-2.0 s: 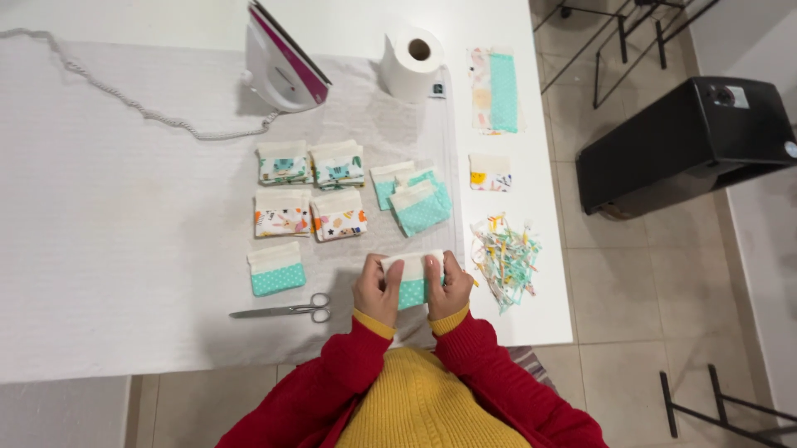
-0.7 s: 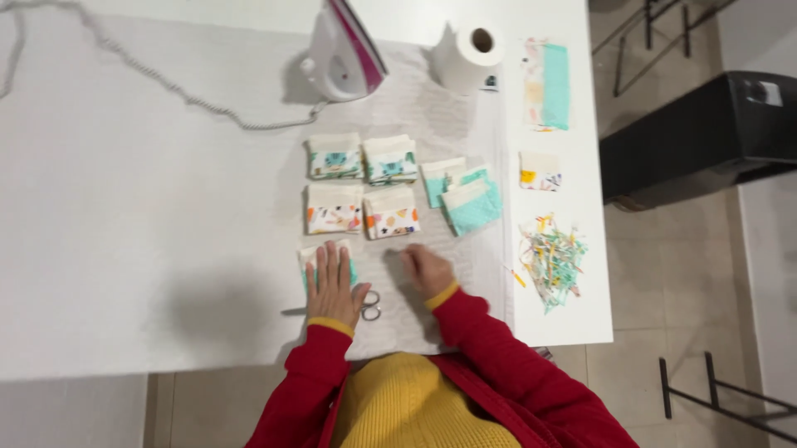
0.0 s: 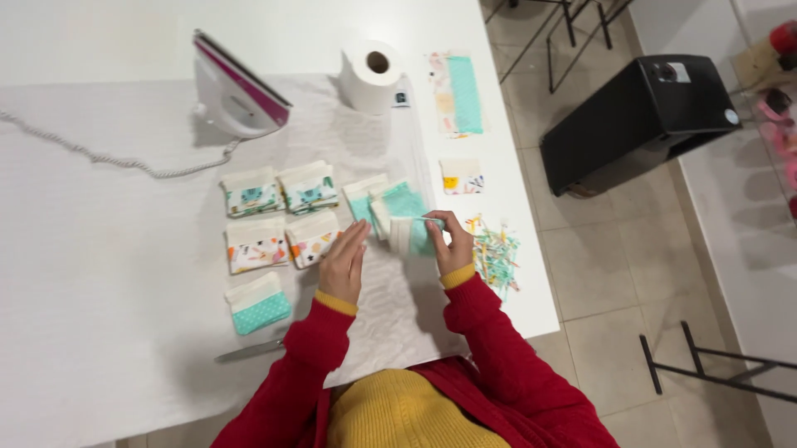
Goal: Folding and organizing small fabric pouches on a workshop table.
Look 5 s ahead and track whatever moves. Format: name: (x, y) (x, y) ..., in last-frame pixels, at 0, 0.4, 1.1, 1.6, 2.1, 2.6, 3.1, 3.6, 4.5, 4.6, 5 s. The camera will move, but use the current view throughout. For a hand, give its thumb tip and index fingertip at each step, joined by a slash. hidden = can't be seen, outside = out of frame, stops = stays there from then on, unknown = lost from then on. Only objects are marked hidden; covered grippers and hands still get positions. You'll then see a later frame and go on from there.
mint polka-dot pouch with cream band: (417, 236) (459, 264) (428, 246) (428, 261) (453, 270) (425, 270) (441, 275) (451, 280) (463, 303) (468, 310) (460, 323)
left hand: (367, 250)/(370, 226) (439, 262)/(443, 252) (455, 254)/(445, 233) (447, 253)/(440, 253) (460, 282)/(471, 269) (423, 251)/(443, 268) (428, 263)/(452, 265) (437, 270)/(461, 275) (455, 281)/(464, 279) (452, 284)/(459, 280) (448, 283)/(454, 270)
right hand: (430, 224)/(430, 219) (482, 245)/(481, 239) (463, 262)/(471, 258) (455, 275)/(463, 266) (473, 255)/(487, 243) (466, 277)/(457, 276) (480, 264)/(472, 280) (476, 262)/(470, 283) (480, 280)/(457, 281) (485, 286)/(462, 283) (482, 300)/(478, 320)

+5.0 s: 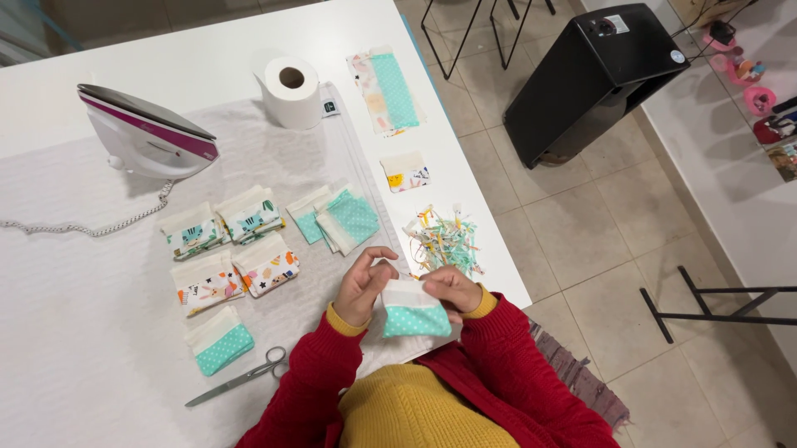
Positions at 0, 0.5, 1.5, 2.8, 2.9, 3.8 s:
mint polka-dot pouch with cream band: (415, 310) (387, 290) (342, 296) (203, 335) (202, 333) (219, 330)
mint polka-dot pouch with cream band: (350, 220) (350, 220) (350, 220) (350, 220) (350, 220) (345, 254)
left hand: (388, 273)/(394, 259) (381, 268)/(382, 270) (330, 290)/(320, 286) (270, 331)/(219, 308) (275, 332)/(223, 307) (338, 256)/(313, 224)
right hand: (430, 283)/(431, 303) (408, 293)/(401, 295) (362, 273)/(354, 277) (256, 306)/(257, 291) (287, 291)/(286, 279) (355, 251)/(355, 245)

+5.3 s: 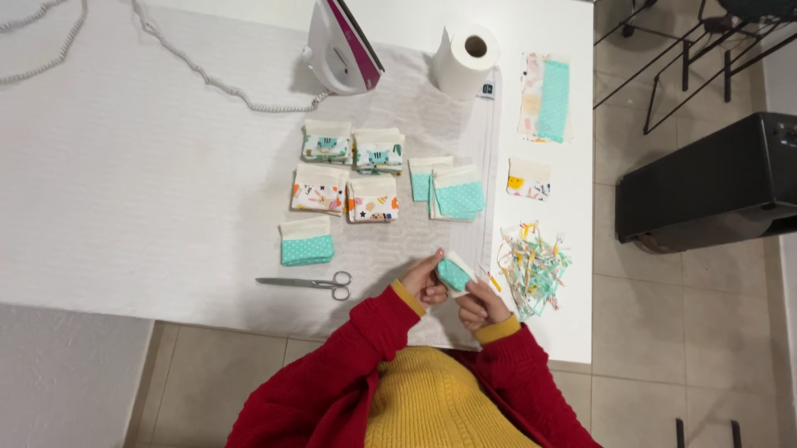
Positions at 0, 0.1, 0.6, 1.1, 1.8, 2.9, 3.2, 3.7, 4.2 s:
mint polka-dot pouch with cream band: (455, 274) (455, 271) (467, 284) (468, 293) (460, 277) (442, 267) (431, 263) (442, 271) (440, 277)
left hand: (441, 254)/(447, 271) (437, 251)/(444, 269) (445, 272)/(448, 282) (449, 278)/(452, 304) (441, 268)/(450, 259) (416, 251)/(420, 254) (432, 268)/(433, 259) (443, 271)/(442, 254) (435, 251)/(438, 253)
right hand: (473, 283)/(463, 276) (475, 279)/(461, 277) (488, 269)/(484, 297) (485, 272)/(475, 285) (485, 290)/(467, 279) (469, 270)/(475, 262) (458, 274)/(460, 264) (458, 262)/(459, 256) (469, 249)/(465, 260)

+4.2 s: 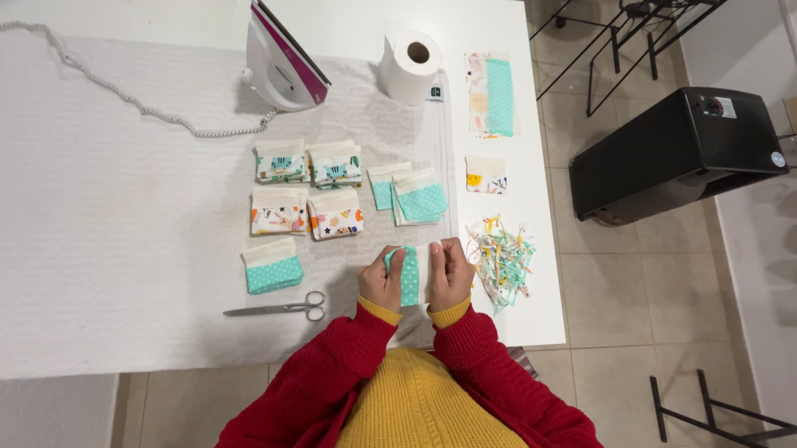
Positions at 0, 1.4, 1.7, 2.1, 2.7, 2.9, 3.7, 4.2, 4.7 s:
mint polka-dot pouch with cream band: (410, 275) (322, 260) (322, 260) (332, 258) stops
mint polka-dot pouch with cream band: (421, 197) (421, 197) (421, 197) (418, 190) (420, 191) (422, 199) (440, 277) (440, 260) (439, 266)
left hand: (402, 250)/(405, 252) (302, 272)/(295, 252) (357, 296)/(341, 254) (377, 298)/(374, 265) (390, 288)/(397, 267) (387, 269)/(389, 245) (429, 273)/(429, 272) (435, 279)/(428, 259) (424, 264)/(423, 248)
right hand: (435, 244)/(432, 255) (342, 248)/(346, 248) (363, 242)/(367, 240) (395, 204)/(402, 202) (408, 205)/(411, 203) (433, 214)/(436, 212) (433, 286)/(450, 273) (448, 276)/(453, 269) (441, 288)/(448, 280)

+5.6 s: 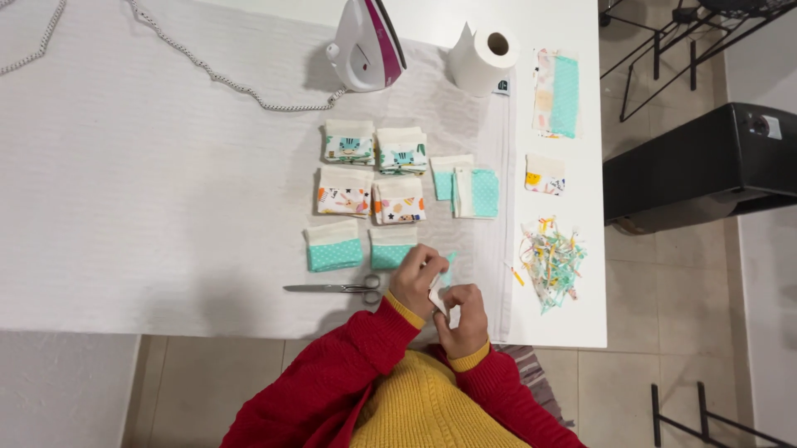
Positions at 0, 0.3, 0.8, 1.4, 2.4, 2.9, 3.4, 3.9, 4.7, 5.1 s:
mint polka-dot pouch with cream band: (442, 284) (406, 292) (391, 295) (500, 294) (568, 306) (588, 320) (587, 332) (596, 315) (599, 312) (584, 302)
left hand: (442, 282)/(441, 268) (417, 283)/(405, 279) (406, 288)/(404, 267) (469, 312)/(475, 305) (511, 291)/(519, 304) (523, 298)/(525, 305) (512, 290)/(515, 305) (515, 293)/(514, 278) (506, 277)/(497, 273) (499, 274)/(486, 272)
right hand: (441, 309)/(448, 292) (414, 305)/(422, 293) (392, 312)/(402, 298) (487, 282)/(496, 271) (532, 285)/(536, 312) (541, 306)/(529, 302) (550, 311)/(538, 319) (542, 311)/(536, 310) (525, 301)/(529, 289) (516, 274)/(506, 285)

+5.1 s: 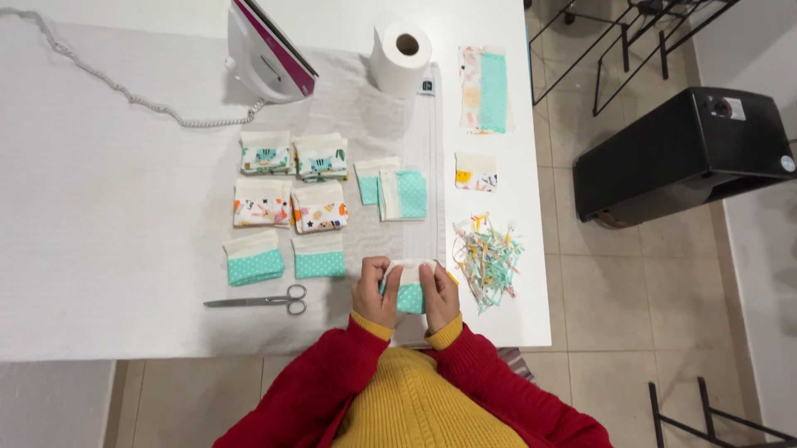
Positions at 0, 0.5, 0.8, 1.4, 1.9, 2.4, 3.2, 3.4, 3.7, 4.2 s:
mint polka-dot pouch with cream band: (408, 286) (341, 264) (269, 237) (204, 207) stops
white pouch with orange and pink print: (261, 203) (261, 203) (261, 203) (261, 203) (255, 188) (245, 219) (260, 201) (280, 219) (260, 236) (259, 247)
left hand: (398, 267)/(387, 267) (357, 256)/(348, 258) (302, 245)/(287, 240) (291, 241)/(290, 221) (259, 184)/(247, 178) (244, 212)/(228, 202) (251, 235)/(266, 218) (266, 245)/(267, 230) (260, 225)/(232, 217) (268, 234)/(242, 228)
right hand: (424, 267)/(416, 279) (395, 253)/(399, 267) (331, 234)/(343, 236) (340, 239)/(352, 230) (330, 225)/(338, 219) (268, 222)/(268, 215) (262, 231)/(277, 195) (284, 231)/(289, 207) (265, 254)/(258, 233) (268, 257)/(263, 238)

